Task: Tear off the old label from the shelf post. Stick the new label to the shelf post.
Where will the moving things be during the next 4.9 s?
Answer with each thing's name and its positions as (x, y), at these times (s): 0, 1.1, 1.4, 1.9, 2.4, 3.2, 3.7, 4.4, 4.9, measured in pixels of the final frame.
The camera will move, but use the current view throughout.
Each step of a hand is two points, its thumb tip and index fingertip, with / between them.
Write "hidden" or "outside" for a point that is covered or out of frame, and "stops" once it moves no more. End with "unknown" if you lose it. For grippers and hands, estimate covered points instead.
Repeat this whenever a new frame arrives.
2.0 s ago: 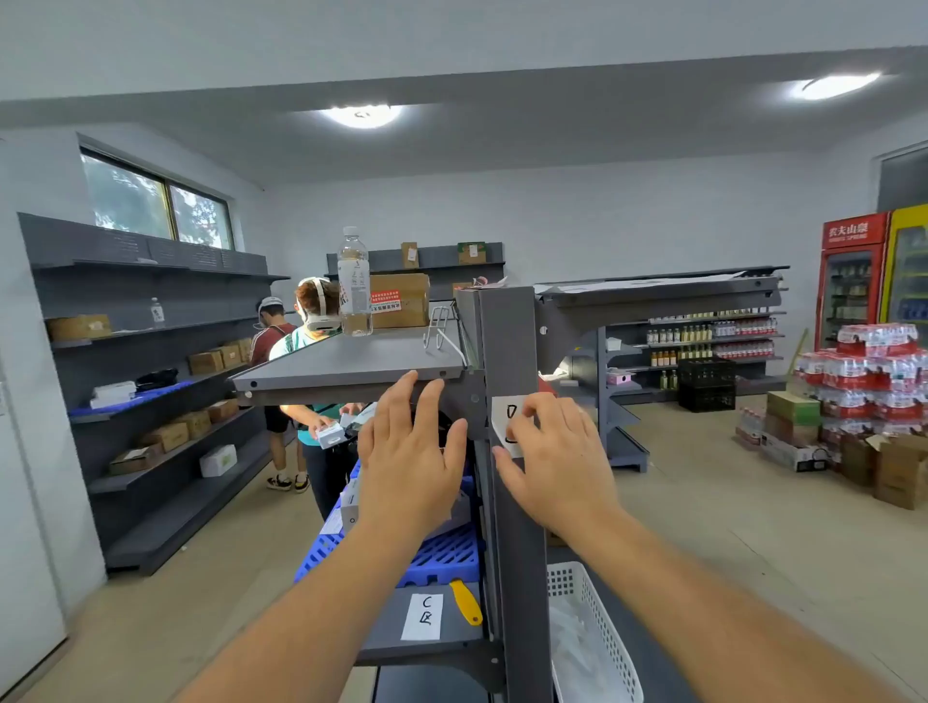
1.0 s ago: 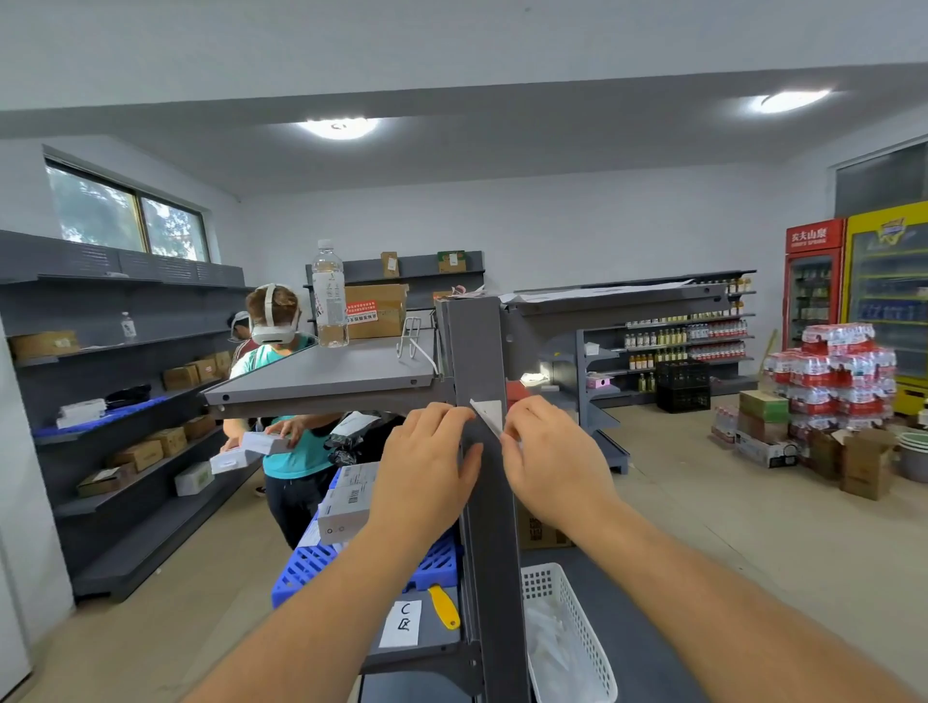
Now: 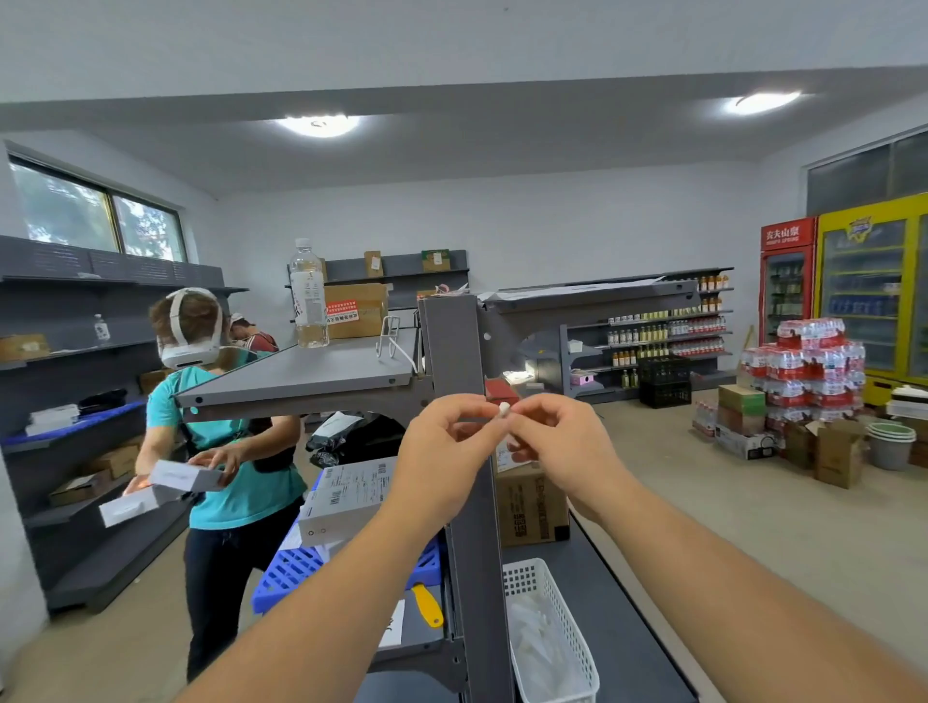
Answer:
white paper label marked D: (503, 410) (531, 484) (537, 500) (530, 569) hidden hidden hidden hidden hidden
white paper label marked C: (392, 623) (392, 623) (392, 623) (392, 623) (392, 623) (393, 619) (391, 620) (436, 594) (449, 533)
left hand: (502, 418)/(502, 410) (501, 466)/(516, 455) (448, 489)/(463, 472) (398, 532)/(410, 519) (393, 545)/(403, 534) (399, 641)/(396, 619) (385, 646)/(393, 641) (422, 585)/(425, 573) (456, 555)/(453, 538)
right hand: (505, 416)/(499, 420) (510, 462)/(500, 456) (540, 509)/(535, 502) (528, 568)/(533, 569) (535, 571)/(532, 574) (558, 574)/(554, 583) (575, 583)/(576, 591) (504, 579)/(497, 589) (468, 525)/(455, 548)

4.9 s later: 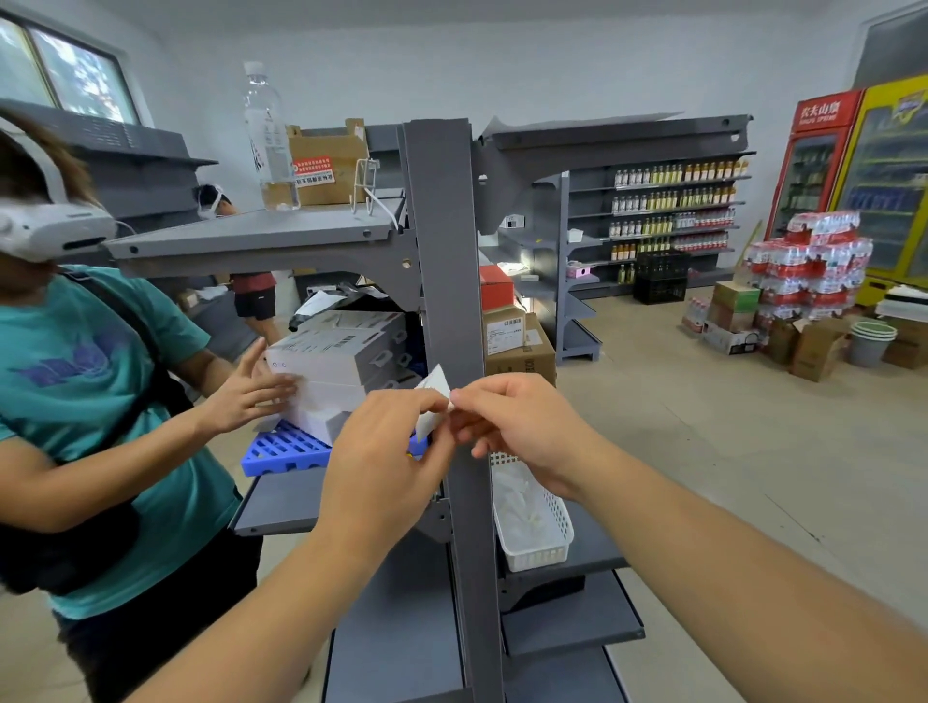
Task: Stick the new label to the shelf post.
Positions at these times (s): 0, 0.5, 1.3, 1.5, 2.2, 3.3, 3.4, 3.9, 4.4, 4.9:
white paper label marked C: (432, 399) (440, 360) (442, 351) (442, 355) (465, 368) (492, 421) (491, 427) (494, 432) (478, 395) (444, 399)
white sticker backing paper: hidden hidden hidden hidden hidden hidden hidden hidden (496, 396) (533, 428)
left hand: (441, 422)/(437, 405) (458, 386)/(465, 380) (462, 376)/(470, 372) (463, 378)/(469, 372) (467, 379)/(472, 366) (482, 409)/(488, 415) (482, 411)/(487, 418) (485, 413)/(490, 420) (448, 390)/(461, 398) (403, 390)/(417, 399)
right hand: (454, 392)/(440, 414) (482, 385)/(471, 394) (492, 384)/(486, 391) (490, 384)/(482, 390) (494, 381)/(484, 390) (491, 408)/(488, 418) (491, 409)/(489, 420) (495, 409)/(490, 420) (515, 399)/(512, 410) (553, 424)/(554, 437)

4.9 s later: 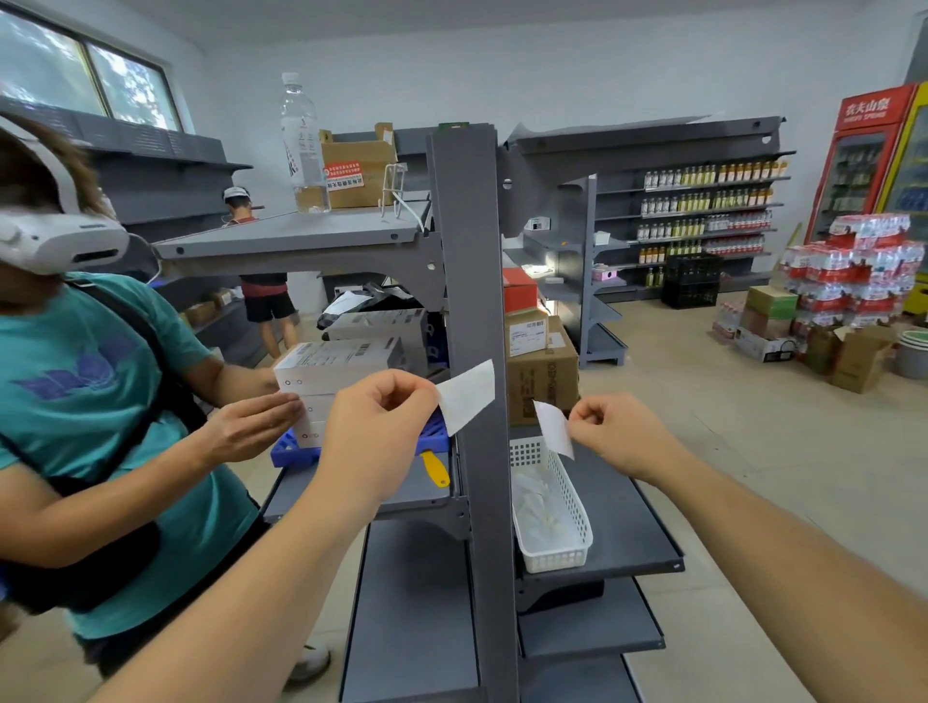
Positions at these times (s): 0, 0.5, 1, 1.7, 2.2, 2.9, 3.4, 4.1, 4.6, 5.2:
white paper label marked C: (465, 396) (439, 414) (450, 421) (466, 401) (504, 372) (478, 318) (477, 309) stops
white sticker backing paper: (554, 429) (552, 471) hidden hidden hidden hidden hidden hidden hidden hidden
left hand: (426, 387)/(439, 396) (401, 411)/(412, 418) (413, 416)/(422, 424) (432, 404)/(443, 412) (505, 410)/(502, 411) (462, 312)/(462, 335) (462, 293)/(459, 323) (459, 291)/(455, 318) (461, 288)/(439, 329) (461, 333)/(449, 343)
right hand: (574, 426)/(575, 439) (569, 470)/(574, 479) (547, 462)/(553, 470) (533, 399)/(531, 416) (519, 375)/(528, 407) (497, 312)/(502, 333) (493, 295)/(505, 326) (490, 292)/(499, 324) (494, 290)/(504, 321) (491, 335)/(511, 349)

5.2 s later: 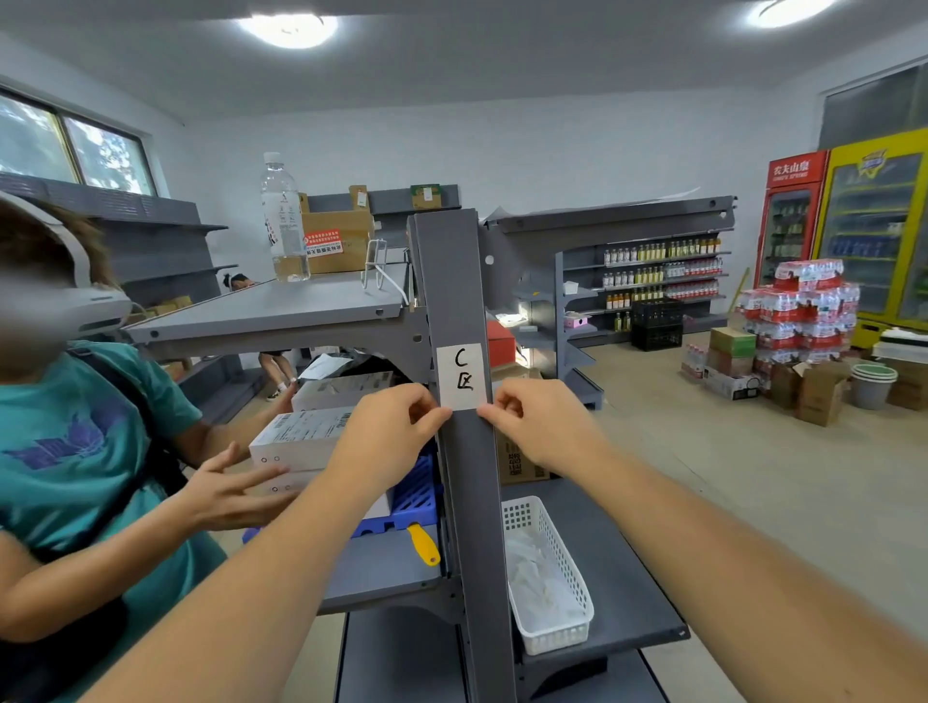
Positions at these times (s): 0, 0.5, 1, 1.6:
left hand: (448, 405)/(436, 415) (444, 340)/(425, 388) (454, 362)/(427, 389) (459, 359)/(430, 406)
right hand: (479, 405)/(500, 419) (480, 341)/(490, 357) (474, 365)/(488, 364) (468, 358)/(486, 372)

